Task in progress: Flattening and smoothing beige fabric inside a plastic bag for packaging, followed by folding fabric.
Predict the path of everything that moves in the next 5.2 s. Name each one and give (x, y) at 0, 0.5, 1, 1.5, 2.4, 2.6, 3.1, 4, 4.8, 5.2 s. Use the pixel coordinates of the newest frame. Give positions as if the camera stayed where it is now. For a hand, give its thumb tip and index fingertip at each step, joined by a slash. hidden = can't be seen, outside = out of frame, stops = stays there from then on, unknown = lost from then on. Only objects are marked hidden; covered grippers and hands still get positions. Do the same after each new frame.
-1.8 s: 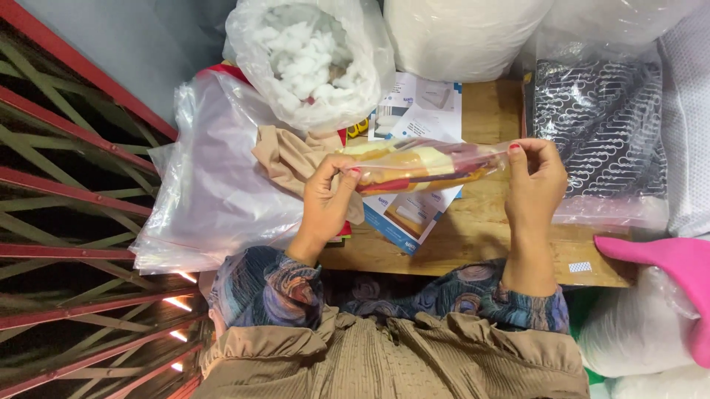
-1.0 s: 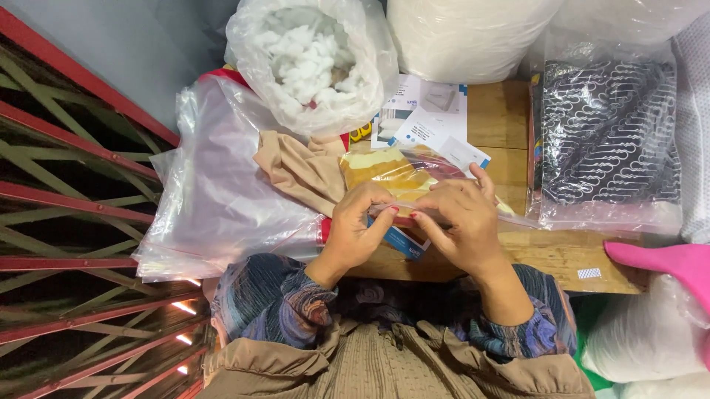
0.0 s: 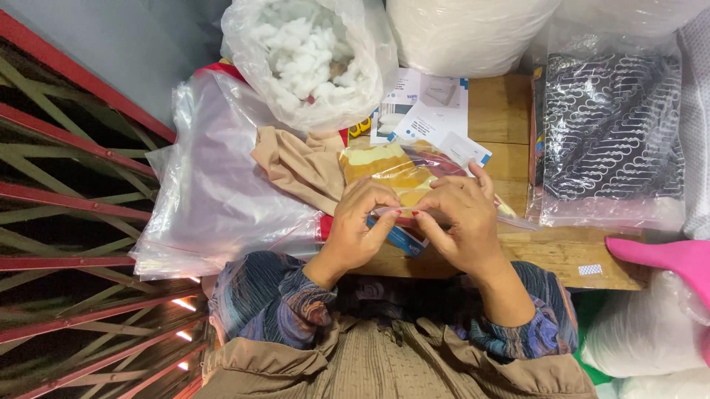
left hand: (401, 209)/(396, 208) (394, 206)/(392, 205) (398, 206)/(395, 207) (399, 209)/(397, 209) (395, 202)/(394, 205) (395, 205)/(388, 196) (402, 207)/(396, 207) (399, 210)/(392, 205) (375, 193)/(373, 191) (383, 193)/(389, 200)
right hand: (413, 209)/(418, 208) (412, 209)/(415, 209) (409, 211)/(412, 210) (407, 211)/(411, 212) (402, 210)/(403, 204) (406, 211)/(410, 205) (409, 210)/(413, 208) (408, 211)/(413, 200) (415, 204)/(421, 192) (416, 195)/(420, 198)

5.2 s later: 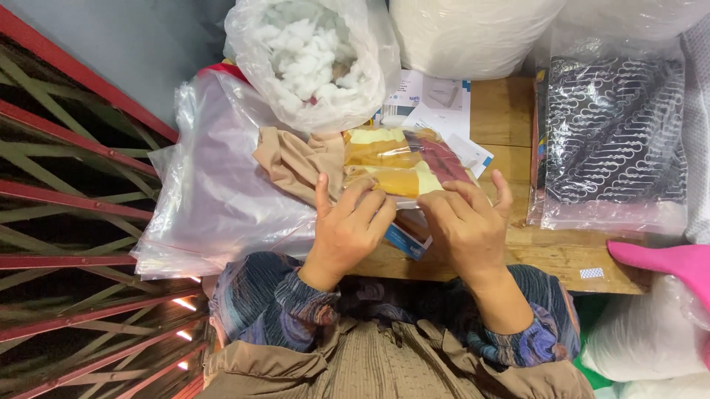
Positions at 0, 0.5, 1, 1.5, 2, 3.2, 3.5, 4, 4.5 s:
clear plastic bag with yellow and maroon fabric: (404, 168) (403, 168) (401, 168) (396, 168) (385, 171) (414, 154) (404, 155) (409, 162) (395, 158)
left hand: (385, 193)/(391, 199) (381, 186)/(387, 192) (385, 188)/(387, 202) (376, 180)/(370, 184) (374, 181)/(370, 179) (455, 151)/(452, 148) (454, 155)/(454, 151) (456, 162)/(455, 156) (461, 161)/(460, 160)
right hand: (419, 195)/(422, 198) (419, 193)/(424, 197) (415, 196)/(419, 200) (435, 191)/(430, 188) (435, 199)/(445, 184) (469, 160)/(476, 152) (472, 166)/(475, 159) (470, 169)/(472, 162) (472, 171)/(475, 169)

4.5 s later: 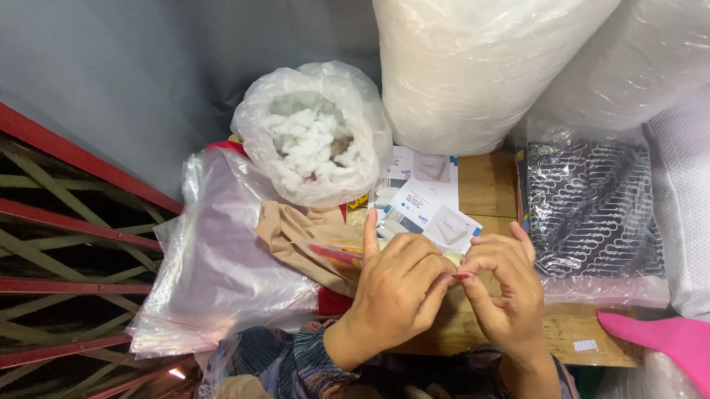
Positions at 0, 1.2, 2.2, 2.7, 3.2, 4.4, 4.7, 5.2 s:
left hand: (448, 276)/(447, 277) (440, 264)/(435, 262) (438, 268)/(437, 265) (438, 268)/(437, 265) (439, 268)/(436, 267) (441, 269)/(440, 270) (446, 275)/(440, 266) (435, 262)/(431, 261)
right hand: (460, 277)/(462, 276) (460, 276)/(463, 269) (458, 275)/(462, 268) (458, 274)/(462, 270) (457, 277)/(460, 263) (451, 276)/(454, 273) (453, 273)/(457, 270) (463, 268)/(468, 260)

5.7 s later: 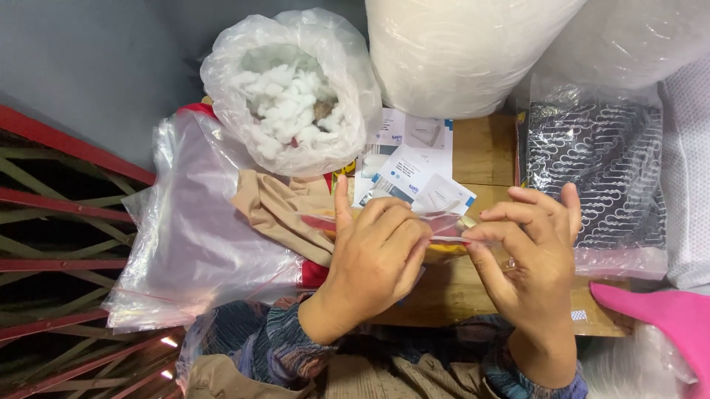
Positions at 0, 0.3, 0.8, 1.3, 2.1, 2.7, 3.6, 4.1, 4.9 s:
clear plastic bag with yellow and maroon fabric: (397, 233) (399, 234) (399, 236) (402, 235) (405, 234) (406, 236) (411, 237) (416, 236) (422, 236)
right hand: (466, 242)/(470, 239) (456, 248)/(458, 246) (450, 244)/(452, 241) (449, 242)/(451, 237) (452, 245)/(455, 240) (450, 243)/(454, 238) (442, 244)/(448, 242) (445, 240)/(449, 238) (439, 238)/(444, 240)

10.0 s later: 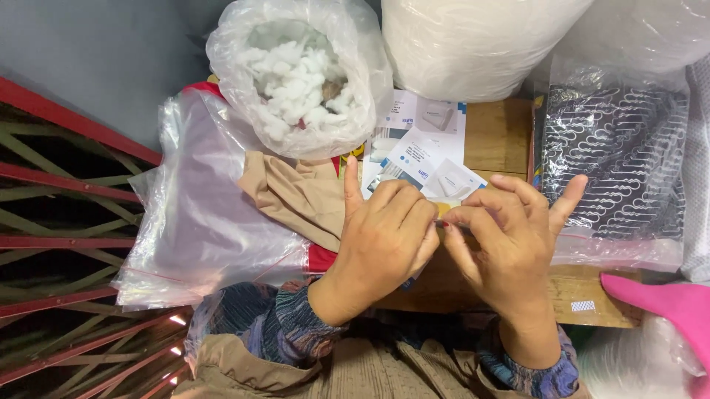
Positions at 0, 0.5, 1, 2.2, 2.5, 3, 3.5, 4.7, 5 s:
clear plastic bag with yellow and maroon fabric: (440, 218) (443, 218) (446, 220) (451, 224) (453, 226) (452, 228) (456, 230) (464, 236) (466, 240)
left hand: (433, 218)/(430, 211) (428, 216)/(424, 214) (432, 221)/(426, 219) (429, 228)/(441, 209) (424, 226)/(433, 193) (425, 230)/(441, 199) (429, 232)/(439, 203) (438, 233)/(437, 235) (443, 236)/(442, 236)
right hand: (445, 218)/(453, 222) (451, 221)/(458, 220) (449, 216)/(459, 222) (458, 226)/(465, 222) (457, 229)/(466, 216) (455, 227)/(461, 227) (458, 226)/(463, 227) (450, 230)/(455, 225) (449, 231)/(458, 226)

